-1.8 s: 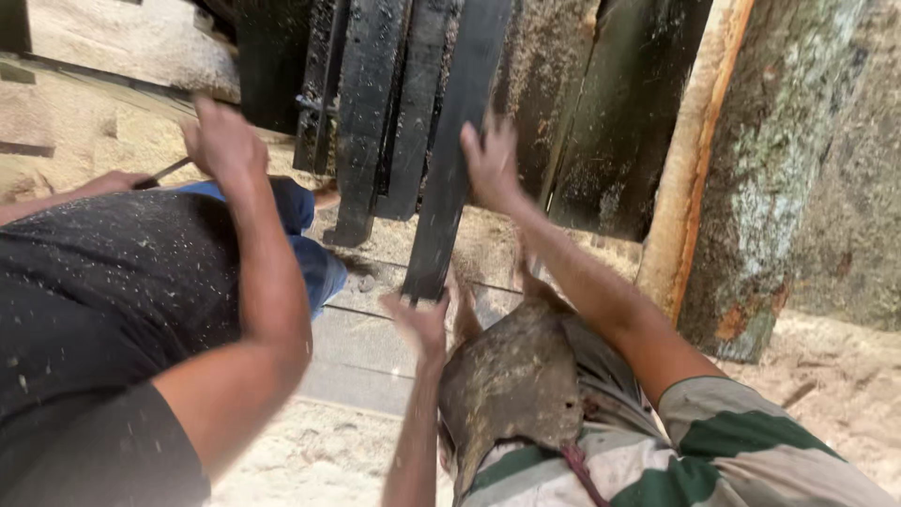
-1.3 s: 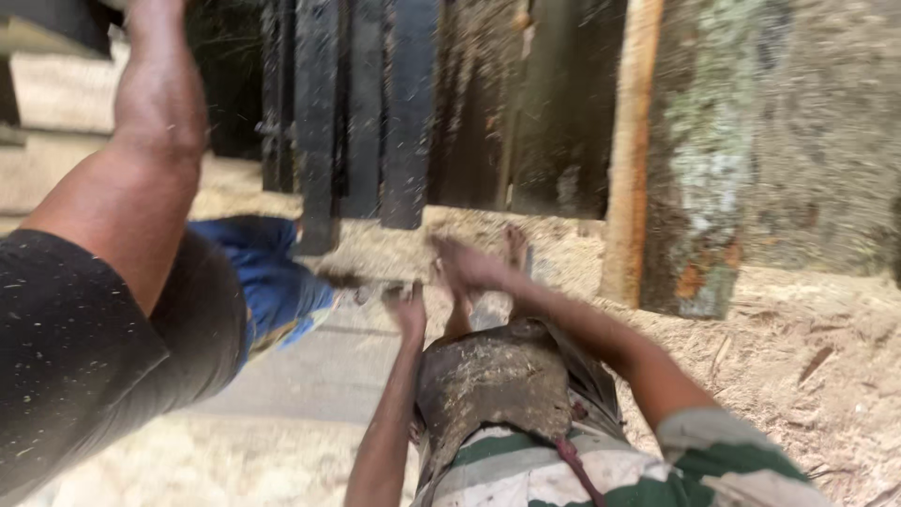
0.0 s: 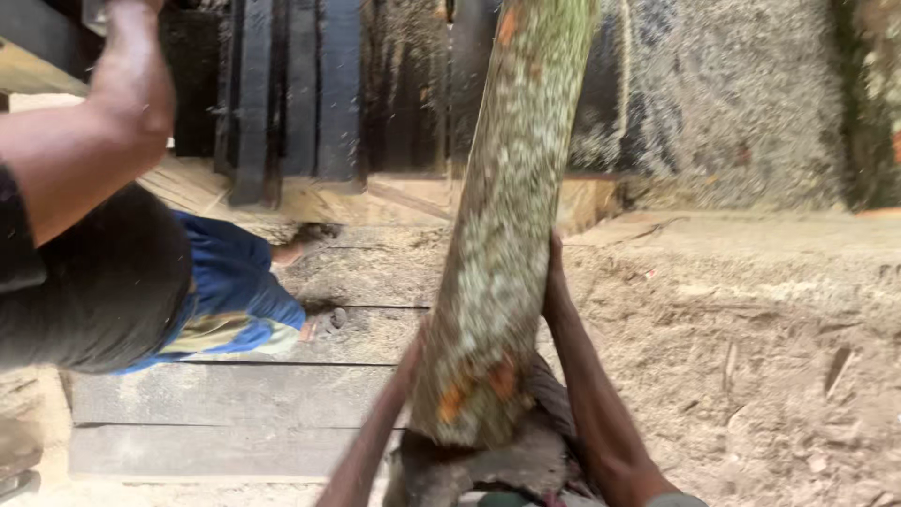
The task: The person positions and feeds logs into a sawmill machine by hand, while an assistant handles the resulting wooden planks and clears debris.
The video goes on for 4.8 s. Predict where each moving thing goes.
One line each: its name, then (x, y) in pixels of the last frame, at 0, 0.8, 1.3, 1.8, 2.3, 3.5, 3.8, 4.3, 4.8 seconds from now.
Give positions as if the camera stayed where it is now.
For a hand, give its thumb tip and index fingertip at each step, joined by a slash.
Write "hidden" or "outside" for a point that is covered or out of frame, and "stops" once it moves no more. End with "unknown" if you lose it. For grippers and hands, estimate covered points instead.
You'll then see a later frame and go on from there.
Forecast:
lichen-covered log with a sawn side: (510, 211) (403, 269) (414, 270) (420, 218) (406, 126) (375, 49) (392, 69) (387, 48) (372, 13)
left hand: (422, 315)/(456, 321) (363, 397)/(401, 403) (364, 390)/(404, 397) (352, 336)/(387, 343) (340, 272)/(339, 242) outside outside outside outside
right hand: (559, 244)/(537, 237) (466, 295)/(445, 291) (478, 279)/(456, 274) (474, 234)/(476, 224) (446, 223)/(473, 204) (502, 227)/(535, 199) (494, 238)/(528, 213) (494, 240)/(529, 215) (490, 237)/(525, 202)

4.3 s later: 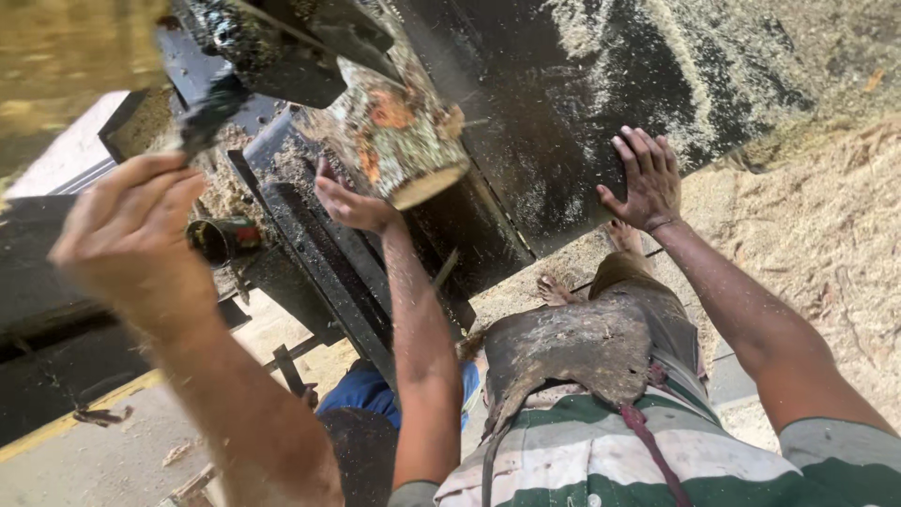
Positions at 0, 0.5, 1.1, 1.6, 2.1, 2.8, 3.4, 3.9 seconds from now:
lichen-covered log with a sawn side: (387, 124) (356, 103) outside hidden hidden hidden hidden hidden
small wood scrap: hidden hidden (569, 54) (682, 96) (641, 113) (641, 113) (641, 113) hidden
left hand: (149, 152)/(163, 157) (177, 173)/(184, 169) (502, 289)/(501, 287) (162, 171)/(166, 172) (485, 194)/(510, 192) (509, 181)/(549, 163) (511, 265)/(508, 269) (526, 250)/(525, 254)
right hand: (599, 189)/(619, 139) (593, 186)/(605, 127) (553, 100)/(576, 25) (697, 31)/(706, 26) (541, 173)/(542, 171) (542, 120)/(543, 105) (737, 116)/(744, 114) outside

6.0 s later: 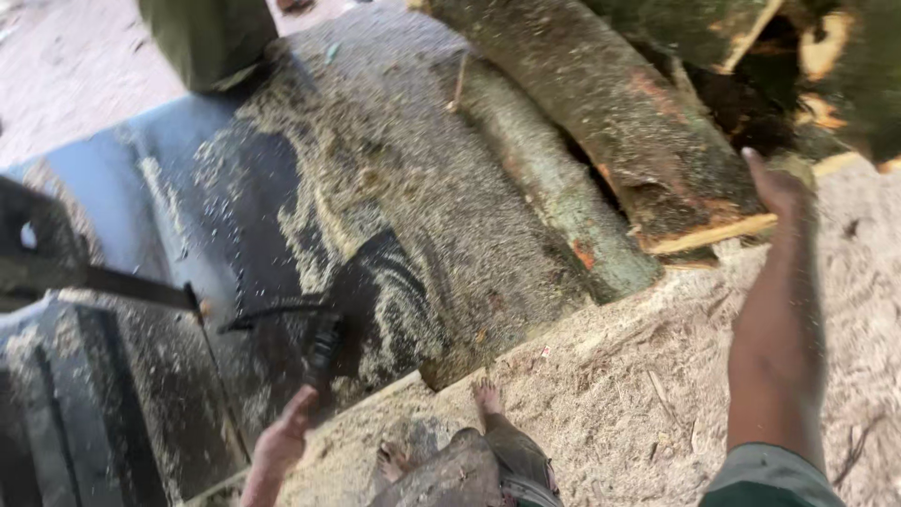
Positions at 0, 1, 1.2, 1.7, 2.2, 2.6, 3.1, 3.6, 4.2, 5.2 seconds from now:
mossy log with orange knots: (612, 113) (582, 144) (550, 153) (432, 213) (391, 232) (384, 231) (358, 202) (390, 242) (391, 246) (416, 322)
curved pale log with a flared end: hidden hidden hidden (541, 132) (506, 212) (577, 218) (676, 182) (600, 183) stops
left hand: (299, 429)/(310, 406) (375, 486)/(371, 480) (360, 495)/(362, 492) (391, 356)/(374, 329) (566, 334)/(539, 261) (591, 368)/(578, 305) (697, 348)/(702, 307) (415, 383)/(406, 385) (413, 369)/(450, 350) (461, 491)/(455, 481)
right hand: (741, 144)/(767, 174) (685, 178)/(727, 189) (625, 227)/(679, 224) (488, 346)/(499, 310) (466, 437)/(463, 414) (494, 439)/(487, 431) (494, 431)/(492, 425) (507, 365)/(510, 342) (445, 301)/(468, 294) (511, 405)/(514, 392)

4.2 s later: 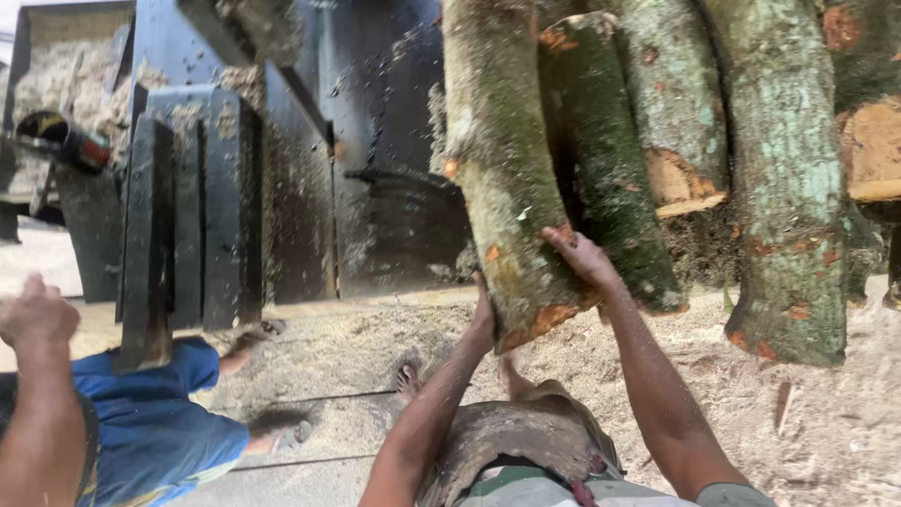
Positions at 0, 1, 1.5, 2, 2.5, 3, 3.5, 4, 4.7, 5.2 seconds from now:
mossy log with orange knots: (504, 162) (474, 241) (468, 234) (419, 309) (426, 380) (423, 382) (417, 368) (399, 367) (396, 306) (389, 255)
left hand: (479, 275)/(509, 281) (453, 398)/(445, 389) (409, 347)/(456, 350) (370, 435)/(409, 432) outside outside outside/(390, 504) outside/(378, 494) (383, 459)/(404, 445) (380, 408)/(391, 410)
right hand: (548, 232)/(557, 242) (543, 354)/(541, 348) (527, 304)/(503, 317) (467, 406)/(450, 407) (493, 492)/(479, 483) (494, 490)/(477, 483) (494, 470)/(486, 452) (480, 465)/(485, 448) (440, 458)/(462, 439) (447, 394)/(468, 371)

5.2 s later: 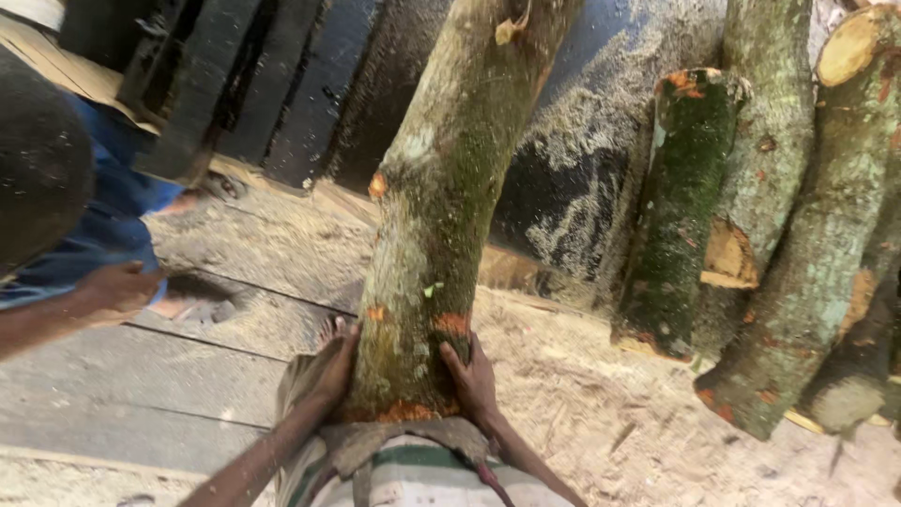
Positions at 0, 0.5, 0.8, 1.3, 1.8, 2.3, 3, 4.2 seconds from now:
mossy log with orange knots: (443, 197) (479, 146) (506, 95) (565, 51) (580, 31) (561, 35) outside (633, 175)
left hand: (352, 336)/(348, 341) (386, 276)/(392, 272) (416, 229)/(413, 236) (527, 165)/(488, 178) (559, 69)/(527, 107) (429, 244)/(422, 251) (358, 278)/(347, 285) (510, 324)/(510, 326)
right hand: (444, 352)/(456, 339) (480, 288)/(485, 285) (509, 237)/(514, 234) (582, 156)/(575, 164) (617, 65)/(607, 100) outside/(603, 22) outside (539, 273)/(584, 261)

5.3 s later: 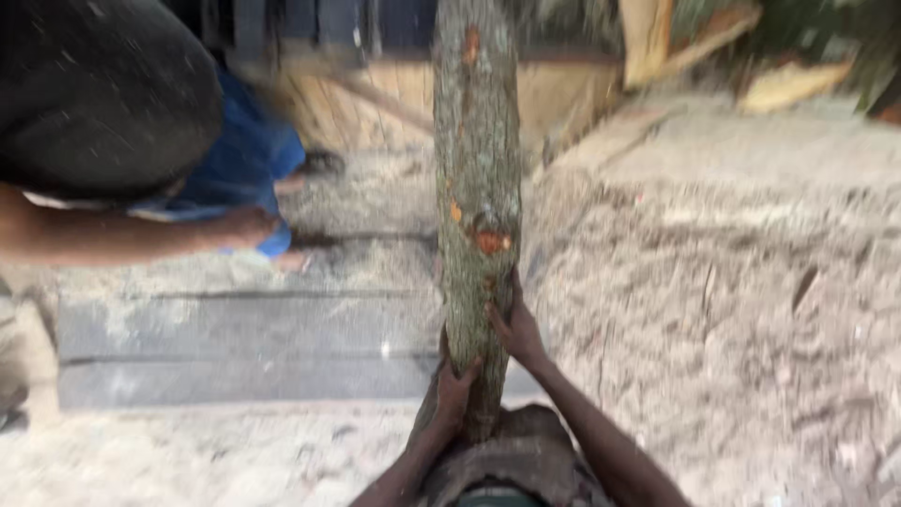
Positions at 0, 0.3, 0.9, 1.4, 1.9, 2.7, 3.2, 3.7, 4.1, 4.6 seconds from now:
wide black spacer plank: (338, 28) (338, 28) (338, 28) (338, 28) (338, 28) (334, 96) (324, 41) stops
narrow black spacer strip: (253, 35) (253, 35) (253, 35) (253, 35) (253, 35) (253, 35) (231, 57) (347, 135) (366, 75) (371, 48)
narrow bark-covered wood slab: (476, 211) (406, 163) outside outside outside hidden hidden outside outside outside
left hand: (479, 363)/(461, 351) (456, 342)/(441, 333) (442, 286)/(402, 223) (432, 158)/(402, 94) (367, 207)/(365, 211) (315, 213)/(359, 204) (262, 149)/(194, 141) (360, 255)/(339, 257) (412, 168)/(402, 169) (416, 222)/(410, 224)
right hand: (490, 310)/(519, 271) (460, 285)/(488, 246) (430, 194)/(459, 160) (436, 80)/(459, 54) outside (346, 142)/(374, 116) (352, 94)/(360, 56) (361, 207)/(371, 174) (371, 65)/(387, 54) (534, 149)/(536, 168)

